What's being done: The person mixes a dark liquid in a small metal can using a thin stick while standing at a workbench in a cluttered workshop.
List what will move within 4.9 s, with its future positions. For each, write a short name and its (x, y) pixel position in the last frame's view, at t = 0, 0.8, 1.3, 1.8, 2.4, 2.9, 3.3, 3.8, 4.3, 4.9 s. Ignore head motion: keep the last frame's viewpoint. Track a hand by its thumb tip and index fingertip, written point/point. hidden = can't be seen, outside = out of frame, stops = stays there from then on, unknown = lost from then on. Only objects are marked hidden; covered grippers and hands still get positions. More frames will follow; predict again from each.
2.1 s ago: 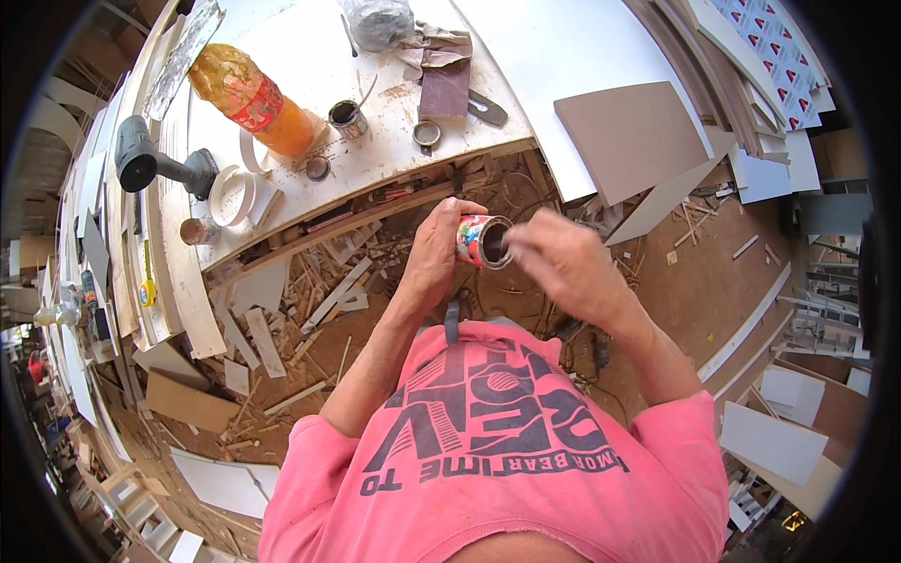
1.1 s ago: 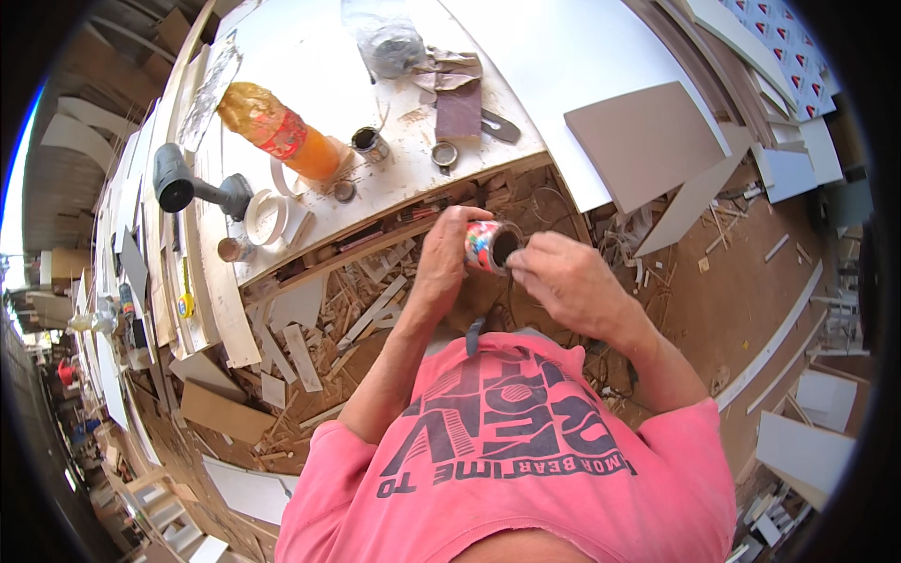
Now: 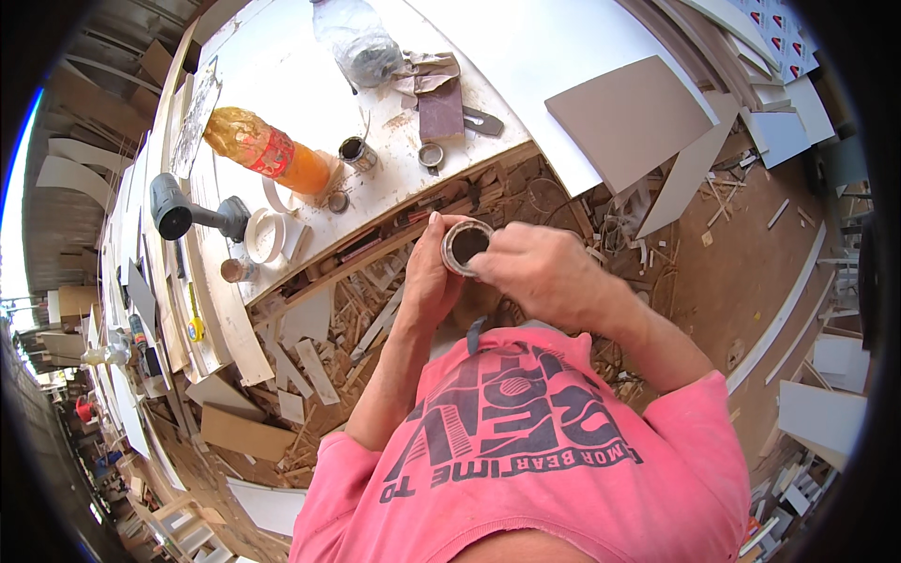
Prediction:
small can with colorful label: (467, 248) (467, 247) (470, 242) (472, 239) (464, 230) (462, 229) (444, 223) (442, 232) (456, 227) (493, 228)
thin stirring stick: (481, 248) (478, 248) (477, 238) (475, 228) hidden hidden hidden hidden hidden (506, 202)
left hand: (431, 214)/(469, 220) (432, 212)/(472, 222) (431, 208)/(473, 217) (426, 203)/(466, 212) (428, 204)/(464, 208) (406, 203)/(446, 200) (404, 206)/(438, 201) (406, 210)/(438, 208) (425, 204)/(455, 205) (452, 209)/(471, 201)
right hand: (501, 262)/(491, 254) (503, 252)/(494, 246) (505, 253)/(495, 246) (502, 240)/(499, 234) (498, 230)/(495, 221) (491, 229)/(489, 222) (484, 227)/(481, 219) (485, 239)/(491, 234) (501, 239)/(503, 234) (517, 224)/(516, 218)

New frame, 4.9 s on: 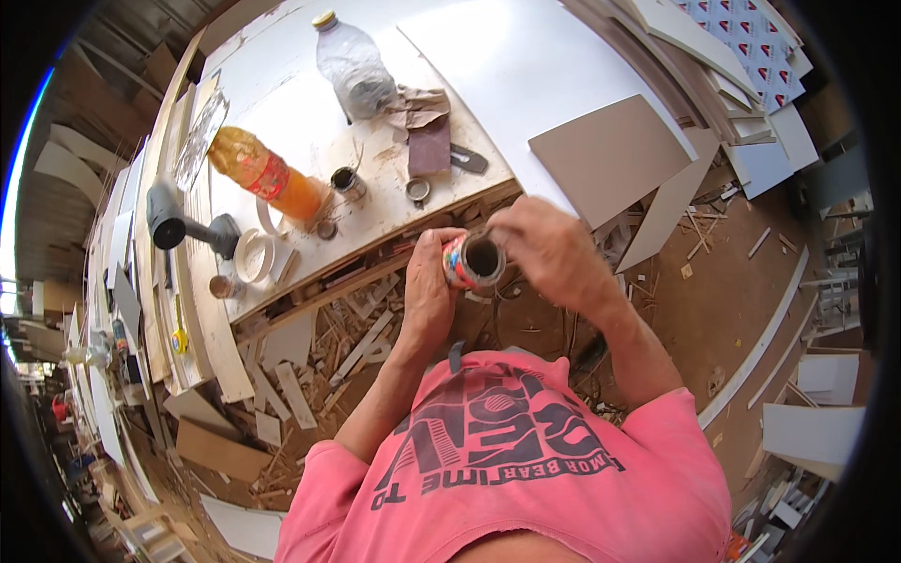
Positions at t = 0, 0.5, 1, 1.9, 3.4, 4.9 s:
small can with colorful label: (473, 260) (457, 254) (456, 252) (457, 258) (493, 252) (482, 281)
thin stirring stick: (486, 236) (470, 235) (472, 230) hidden (504, 264) (614, 269)
left hand: (436, 242)/(454, 235) (410, 230)/(447, 231) (414, 224)/(452, 231) (414, 218)/(453, 227) (460, 226)/(492, 234) (460, 249)/(489, 260)
right hand: (495, 257)/(495, 251) (492, 258)/(491, 249) (492, 246)/(491, 238) (481, 284)/(476, 276) (542, 286)/(527, 270) (629, 291)/(626, 289)

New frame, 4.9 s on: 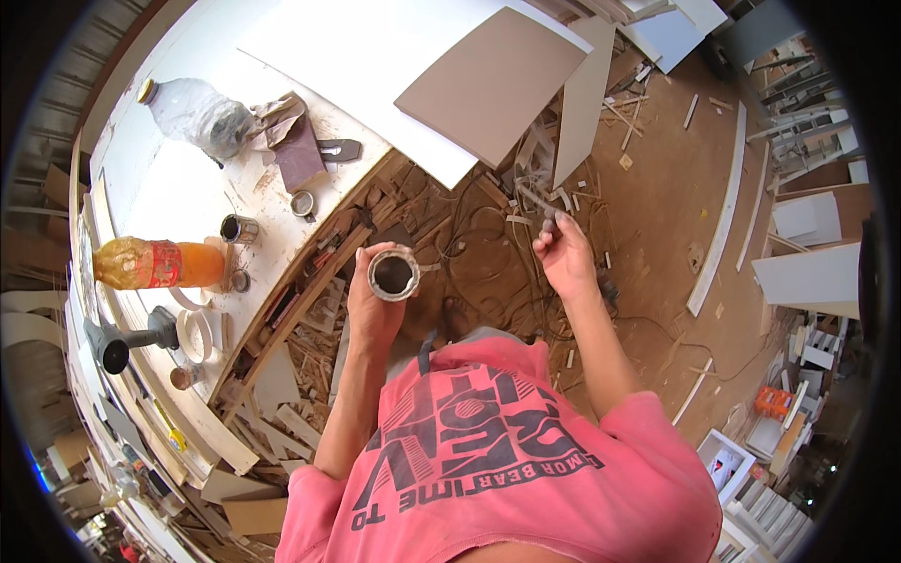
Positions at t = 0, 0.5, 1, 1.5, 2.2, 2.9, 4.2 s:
small can with colorful label: (393, 274) (384, 301) (384, 290) (389, 281) (357, 281) (256, 327) (228, 352)
thin stirring stick: (536, 200) (514, 184) (526, 192) (514, 212) hidden hidden (240, 342)
left hand: (357, 251)/(391, 249) (351, 271)/(386, 272) (353, 259)/(389, 261) (358, 250)/(392, 253) (307, 256)/(348, 251) (219, 324)/(248, 310) (200, 353)/(214, 335)
right hand: (562, 217)/(557, 215) (531, 200)/(528, 200) (546, 208)/(540, 207) (544, 224)/(534, 222) (372, 298)/(368, 290) (245, 358)/(238, 351) (243, 334)/(249, 333)

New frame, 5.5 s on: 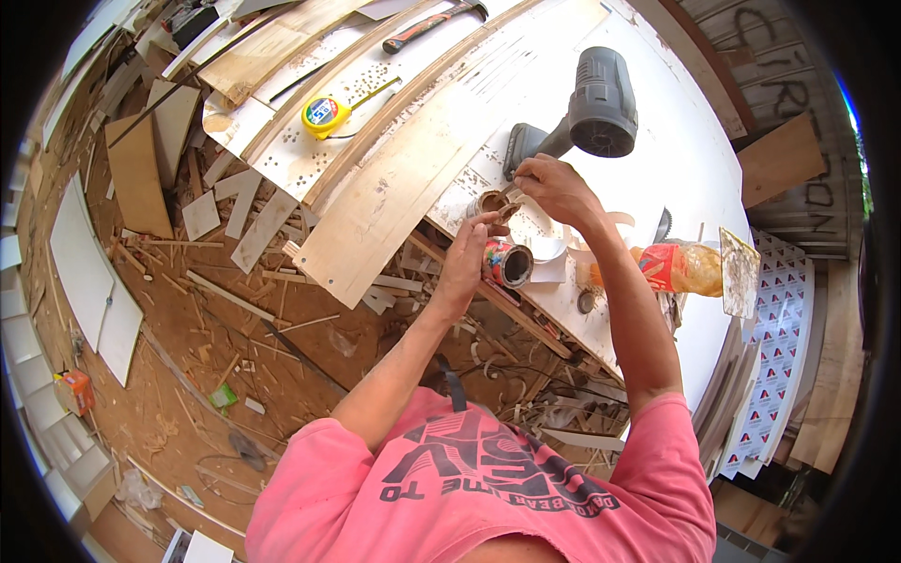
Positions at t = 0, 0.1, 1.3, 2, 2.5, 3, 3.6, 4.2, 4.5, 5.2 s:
small can with colorful label: (507, 263) (508, 266) (499, 235) (557, 322) (572, 373) (581, 433) (588, 451) (587, 445) (596, 417) (587, 378)
thin stirring stick: (508, 193) (506, 194) (548, 238) (613, 356) (618, 413) hidden hidden (628, 473) (633, 453) (645, 396)
left hand: (481, 225)/(496, 216) (482, 227)/(498, 218) (468, 203)/(495, 204) (561, 274)/(574, 281) (589, 338)/(596, 335) (606, 409)/(607, 408) (615, 435)/(613, 435) (609, 429)/(606, 430) (618, 393)/(618, 395) (616, 348)/(613, 362)
right hand: (521, 180)/(519, 178) (517, 182)/(516, 180) (582, 249)/(576, 239) (619, 376)/(624, 362) (626, 424)/(620, 420) (612, 469)/(615, 464) (613, 494)/(614, 495) (625, 476)/(625, 474) (639, 448)/(638, 448) (630, 412)/(632, 416)

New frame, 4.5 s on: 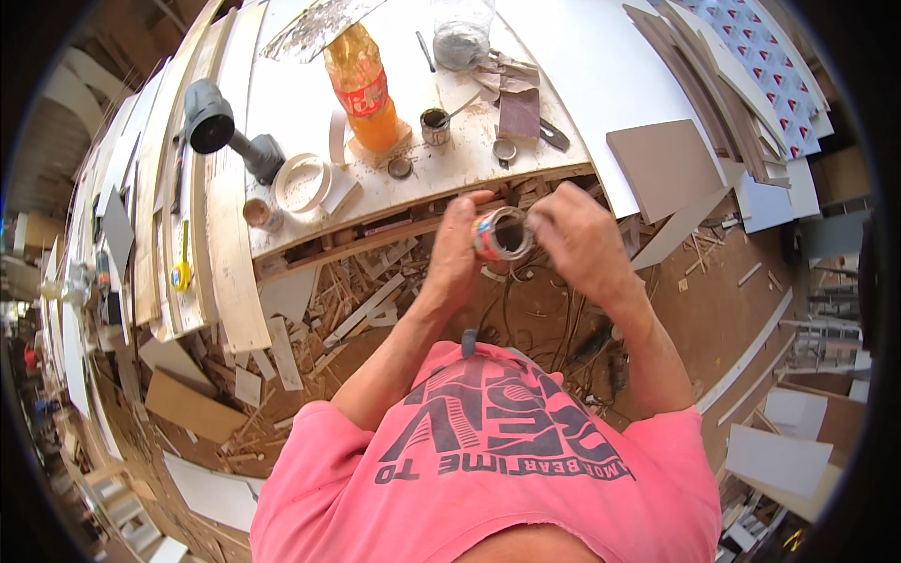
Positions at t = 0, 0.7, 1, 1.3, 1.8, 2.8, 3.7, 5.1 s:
small can with colorful label: (503, 235) (437, 216) (422, 212) (422, 226) (431, 216) (465, 183) (460, 160) (460, 160)
thin stirring stick: (527, 233) (431, 180) (406, 205) (415, 202) (427, 197) (484, 182) (472, 156) (472, 156)
round stained can lid: (398, 166) (398, 166) (398, 166) (398, 166) (398, 166) (398, 166) (402, 174) (490, 181)
left hand: (462, 198)/(490, 196) (409, 174)/(443, 182) (396, 173)/(429, 180) (403, 186)/(434, 197) (407, 179)/(434, 186) (438, 167)/(449, 167) (415, 190)/(395, 170) (270, 201)/(264, 192)
right hand: (539, 220)/(543, 220) (450, 206)/(457, 206) (434, 217)/(438, 215) (417, 235)/(421, 234) (445, 206)/(460, 192) (469, 205)/(466, 156) (472, 229)/(483, 197) (500, 195)/(497, 197)

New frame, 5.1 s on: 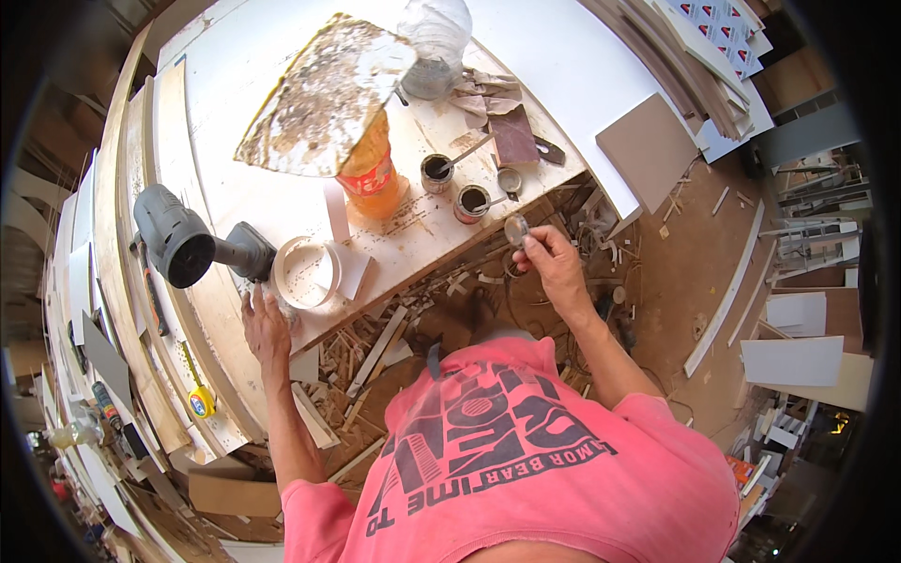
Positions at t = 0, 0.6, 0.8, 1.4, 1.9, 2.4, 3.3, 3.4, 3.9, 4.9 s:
stained metal can: (436, 173) (436, 173) (436, 173) (438, 170) (502, 165) (588, 262) (701, 393) (706, 394) (747, 394) (787, 371)
thin stirring stick: (467, 151) (467, 151) (467, 151) (461, 157) (564, 171) (654, 348) hidden hidden hidden hidden
round stained can lid: (517, 229) (536, 182) (511, 169) hidden hidden hidden hidden hidden (768, 401) (785, 374)
left hand: (268, 297)/(255, 286) (375, 292)/(349, 274) (438, 211)/(409, 180) (449, 188)/(423, 153) (504, 188)/(501, 134) (588, 286)/(589, 228) (691, 404)/(711, 371) (696, 404)/(715, 375) (735, 398)/(754, 385) (785, 374)/(787, 360)
right hand: (527, 240)/(521, 240) (538, 206)/(539, 194) (512, 178)/(506, 166) (461, 158)/(459, 159) (585, 174)/(583, 173) (649, 357)/(653, 351) (636, 517)/(643, 513) (626, 523)/(638, 516) (748, 414)/(757, 410) (778, 374)/(778, 371)

